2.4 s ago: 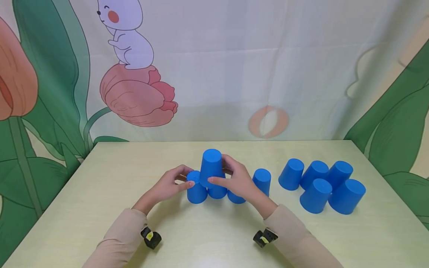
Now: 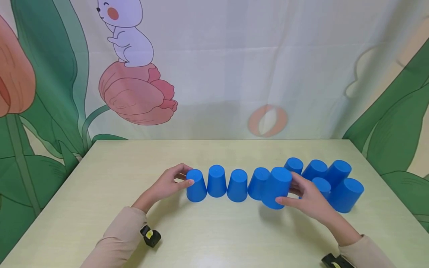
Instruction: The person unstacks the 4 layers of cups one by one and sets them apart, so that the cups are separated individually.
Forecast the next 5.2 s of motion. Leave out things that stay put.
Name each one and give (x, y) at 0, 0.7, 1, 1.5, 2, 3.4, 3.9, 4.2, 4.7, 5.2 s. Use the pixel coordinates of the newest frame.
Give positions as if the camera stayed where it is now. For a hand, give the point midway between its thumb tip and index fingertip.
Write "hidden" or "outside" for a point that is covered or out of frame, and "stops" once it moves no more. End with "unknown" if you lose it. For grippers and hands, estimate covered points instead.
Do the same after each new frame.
blue plastic cup: (276, 188) (294, 198) (299, 202) (309, 209) (318, 215) (333, 208) (329, 205) stops
right hand: (273, 181) (289, 189) (294, 192) (302, 199) (311, 202) (326, 205) (327, 206) (334, 203) (336, 183) (319, 177)

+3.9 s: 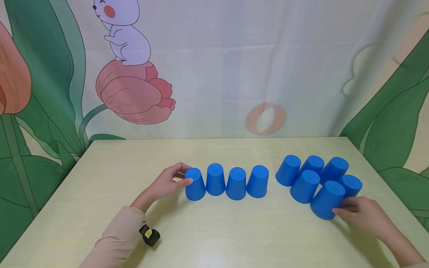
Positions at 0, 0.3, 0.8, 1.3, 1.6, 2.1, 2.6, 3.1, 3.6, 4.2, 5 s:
blue plastic cup: (257, 182) (257, 182) (257, 182) (257, 182) (257, 182) (257, 182) (257, 182) (257, 182) (257, 181) (263, 183) (281, 193)
right hand: (325, 203) (332, 200) (334, 180) (317, 175) (307, 172) (286, 168) (269, 169) (256, 168) (254, 168) (259, 170) (275, 180)

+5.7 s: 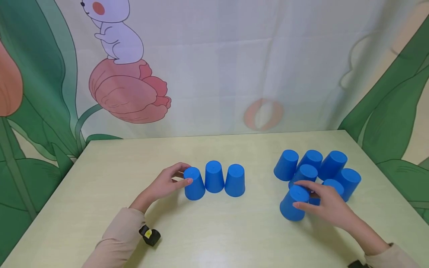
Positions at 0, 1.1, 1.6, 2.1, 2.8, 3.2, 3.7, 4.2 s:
blue plastic cup: (235, 180) (235, 180) (235, 180) (235, 180) (237, 181) (242, 182) (254, 177) (271, 172)
right hand: (287, 188) (285, 180) (259, 172) (235, 168) (232, 172) (237, 172) (250, 168) (267, 163)

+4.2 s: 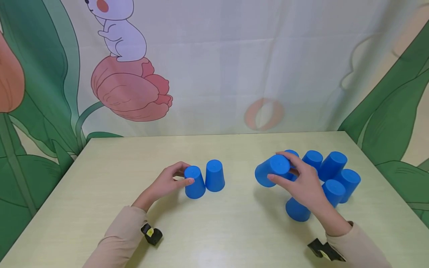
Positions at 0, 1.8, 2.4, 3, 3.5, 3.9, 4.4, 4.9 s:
blue plastic cup: (271, 170) (364, 150) (376, 159) (362, 170) (359, 175) stops
right hand: (268, 161) (357, 140) (370, 149) (355, 160) (352, 159) (353, 149) (339, 146) (322, 147)

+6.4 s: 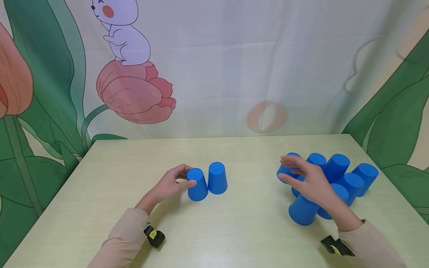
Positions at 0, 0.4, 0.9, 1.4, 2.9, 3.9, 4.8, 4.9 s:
blue plastic cup: (217, 178) (217, 178) (217, 178) (217, 178) (217, 179) (236, 188) (256, 198) (258, 199)
right hand: (275, 163) (262, 165) (248, 167) (235, 169) (216, 167) (235, 175) (253, 185) (255, 186)

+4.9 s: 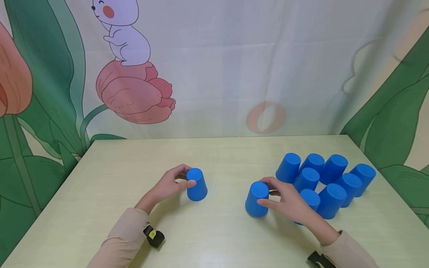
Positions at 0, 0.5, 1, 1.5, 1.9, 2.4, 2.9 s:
blue plastic cup: (257, 199) (265, 203) (267, 206) stops
blue plastic cup: (196, 185) (196, 184) (199, 183) (217, 180) (234, 175) (250, 174) (262, 175)
left hand: (197, 173) (198, 172) (200, 171) (217, 168) (233, 164) (249, 162) (262, 164)
right hand: (254, 186) (262, 190) (264, 191) stops

